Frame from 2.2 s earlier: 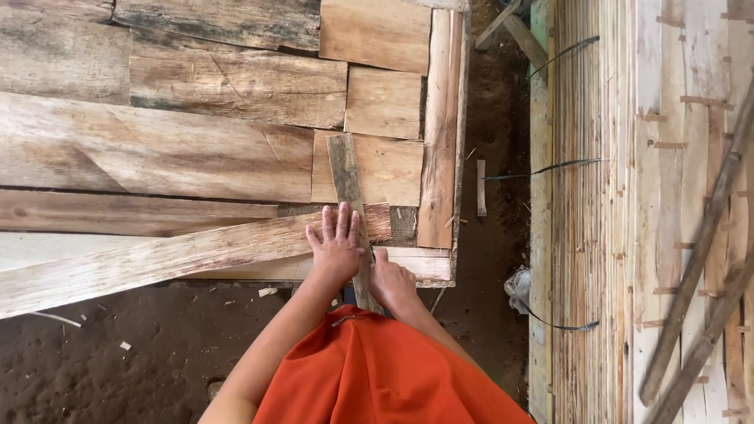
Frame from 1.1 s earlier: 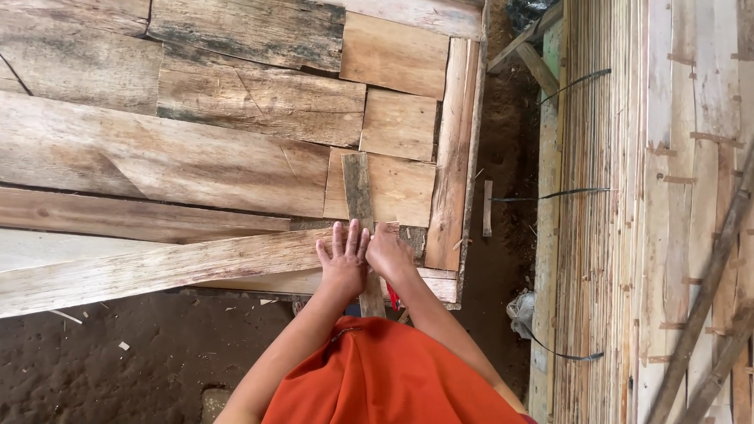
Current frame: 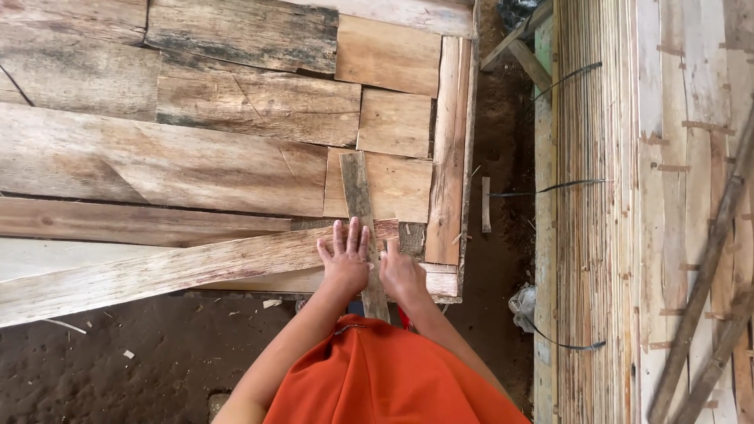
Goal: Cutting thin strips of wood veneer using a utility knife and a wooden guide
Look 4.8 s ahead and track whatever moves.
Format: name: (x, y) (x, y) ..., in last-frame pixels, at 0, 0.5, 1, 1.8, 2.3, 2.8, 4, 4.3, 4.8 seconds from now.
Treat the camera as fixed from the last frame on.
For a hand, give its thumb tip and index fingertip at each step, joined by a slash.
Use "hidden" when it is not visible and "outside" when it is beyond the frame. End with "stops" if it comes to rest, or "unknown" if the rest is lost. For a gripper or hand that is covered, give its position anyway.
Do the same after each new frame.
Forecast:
red utility knife: (399, 302) (397, 285) (396, 291) (396, 287) (396, 285) (397, 279) (394, 268) (393, 265) (404, 273)
right hand: (383, 255)/(387, 256) (376, 237)/(379, 237) (375, 251)/(379, 249) (388, 274)/(391, 273) (377, 238)/(381, 237) (379, 235)/(382, 235) (383, 274)/(386, 275) (392, 270)/(392, 269) (391, 251)/(401, 244)

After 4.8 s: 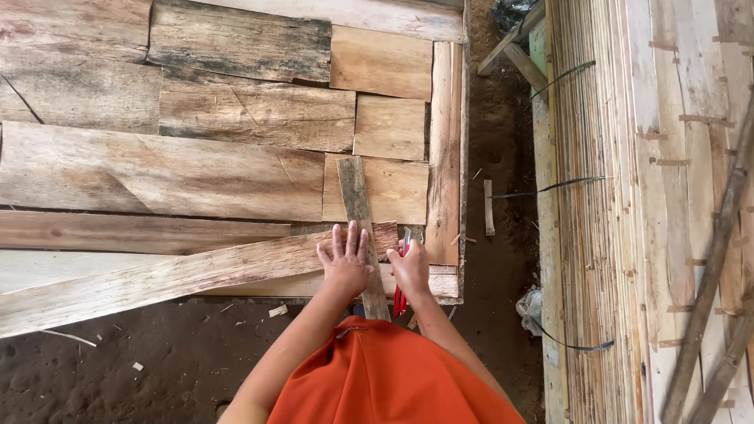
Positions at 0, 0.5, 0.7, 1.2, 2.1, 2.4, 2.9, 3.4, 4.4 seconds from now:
red utility knife: (403, 276) (404, 271) (404, 272) (411, 263) (392, 265) (390, 270) (393, 276) (396, 287) hidden
right hand: (389, 254)/(399, 247) (392, 251)/(399, 250) (391, 253)/(398, 252) (396, 237)/(402, 234) (379, 242)/(386, 244) (376, 242)/(382, 241) (372, 236)/(380, 240) (374, 239)/(380, 244) (383, 280)/(383, 273)

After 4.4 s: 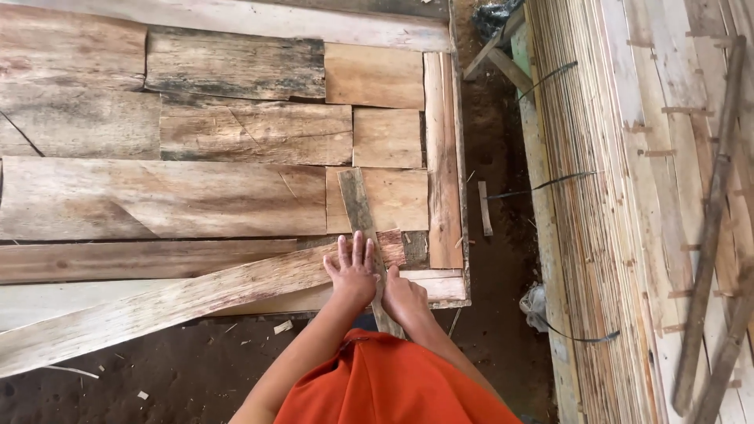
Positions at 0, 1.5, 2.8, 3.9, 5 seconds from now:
long pale veneer strip: (200, 296) (216, 290) (213, 291) stops
right hand: (395, 288)/(394, 281) (384, 252)/(389, 250) (402, 293)/(399, 285) (385, 252)/(390, 250) (399, 285)/(397, 275)

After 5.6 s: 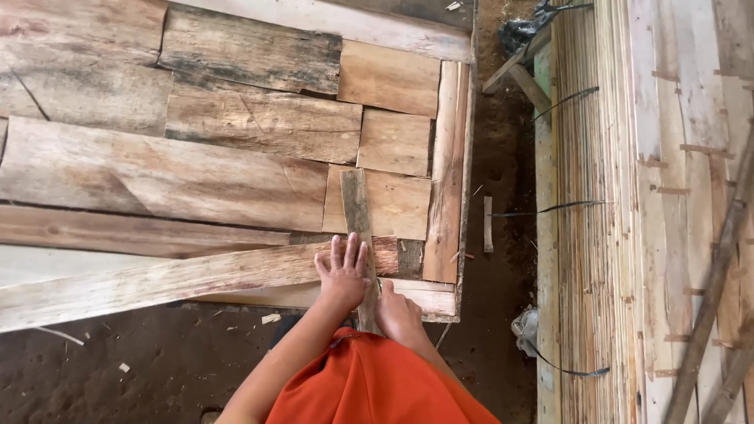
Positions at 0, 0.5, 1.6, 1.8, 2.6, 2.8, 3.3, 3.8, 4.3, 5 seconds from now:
long pale veneer strip: (194, 277) (188, 280) (181, 276) (177, 279) (184, 278) (180, 281) (183, 285) (169, 295) (155, 306) (140, 312)
weathered wooden guide slat: (363, 253) (364, 254) (366, 255) (364, 254) (367, 254) (372, 256) (400, 252) (395, 257) stops
red utility knife: hidden (407, 271) (414, 248) (378, 249) (375, 288) (383, 290) (394, 267) (378, 260) (374, 263) (422, 314)
small reddish veneer offcut: hidden hidden (365, 242) (363, 238) (414, 219) stops
small reddish veneer offcut: hidden (387, 260) (404, 273) (406, 274) (416, 280) stops
left hand: (368, 281)/(363, 246) (368, 279)/(362, 245) (370, 279)/(363, 248) (369, 279)/(361, 246) (350, 279)/(364, 244) (348, 277)/(360, 243) (344, 278)/(355, 242) (343, 289)/(357, 259) (344, 294)/(349, 308) (311, 287)/(306, 269)
right hand: (382, 299)/(385, 294) (391, 255)/(398, 254) (401, 255)/(411, 247) (371, 253)/(377, 238) (360, 300)/(376, 275) (367, 302)/(384, 277) (382, 266)/(387, 255) (371, 260)/(363, 239) (364, 269)/(360, 263) (402, 296)/(397, 286)

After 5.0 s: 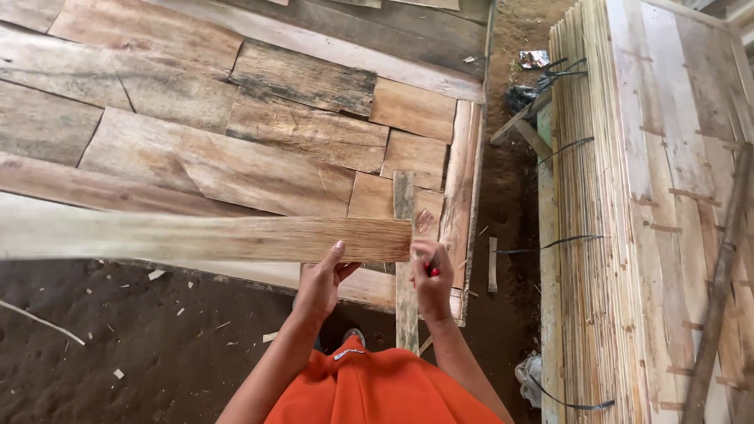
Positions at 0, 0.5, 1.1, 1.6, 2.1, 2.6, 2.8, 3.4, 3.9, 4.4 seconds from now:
long pale veneer strip: (206, 238) (235, 202) (273, 158) (293, 157) (267, 158) (272, 152) (274, 148) (279, 142) (288, 142) (326, 134)
red utility knife: (432, 271) (437, 266) (423, 270) (443, 270) (435, 233) (436, 248) (436, 245) (430, 242) (428, 229) (473, 230)
small reddish veneer offcut: (424, 221) (424, 221) (424, 221) (424, 221) (426, 220) (422, 221) (421, 216) (420, 229) (424, 221) (485, 184)
small reddish veneer offcut: (423, 267) (423, 267) (416, 275) (471, 215) hidden hidden hidden hidden hidden hidden
left hand: (340, 246)/(334, 239) (343, 233)/(342, 236) (359, 222)/(345, 219) (362, 205)/(348, 198) (345, 218)/(338, 216) (345, 215)/(342, 218) (348, 210)/(345, 211) (349, 209)/(346, 209) (360, 211)/(354, 213) (405, 206)/(399, 205)
right hand: (416, 256)/(413, 245) (426, 243)/(432, 233) (420, 278)/(419, 271) (433, 268)/(433, 276) (417, 229)/(430, 230) (415, 232)/(429, 234) (415, 228)/(428, 231) (419, 246)/(426, 235) (425, 239)/(425, 231) (463, 228)/(469, 226)

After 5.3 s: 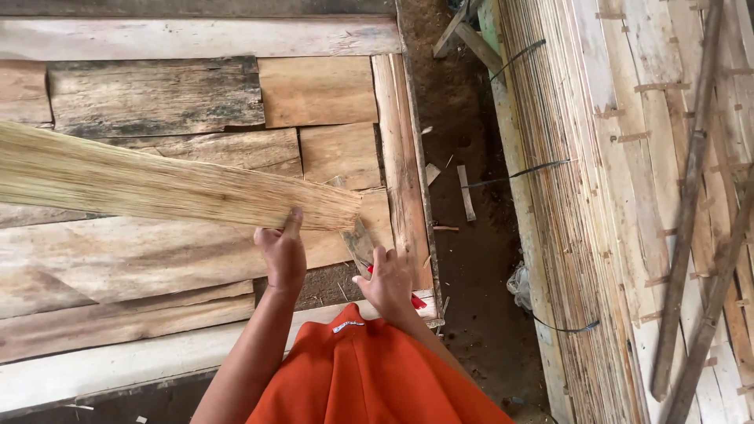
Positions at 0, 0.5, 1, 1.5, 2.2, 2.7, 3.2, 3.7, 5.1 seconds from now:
long pale veneer strip: (183, 190) (127, 224) (106, 237) (100, 254) (76, 266) (141, 198) (157, 176) (155, 176) (92, 195)
weathered wooden guide slat: (366, 256) (395, 220) (401, 232) stops
red utility knife: (391, 283) (418, 247) (382, 267) (385, 249) (375, 240) (385, 245) (406, 275) (406, 274) (369, 261)
left hand: (296, 213)/(289, 237) (273, 241)/(276, 261) (260, 240)/(260, 275) (254, 245)/(255, 278) (236, 248)/(238, 274) (297, 214)/(298, 233) (295, 213)/(297, 217) (296, 212)/(295, 207) (270, 219)/(269, 209)
right hand: (359, 281)/(376, 259) (390, 235)/(404, 222) (371, 260)/(370, 242) (380, 247)/(378, 242) (368, 241)/(372, 234) (381, 247)/(385, 242) (370, 256)/(373, 243) (372, 256)/(373, 246) (318, 264)/(323, 226)

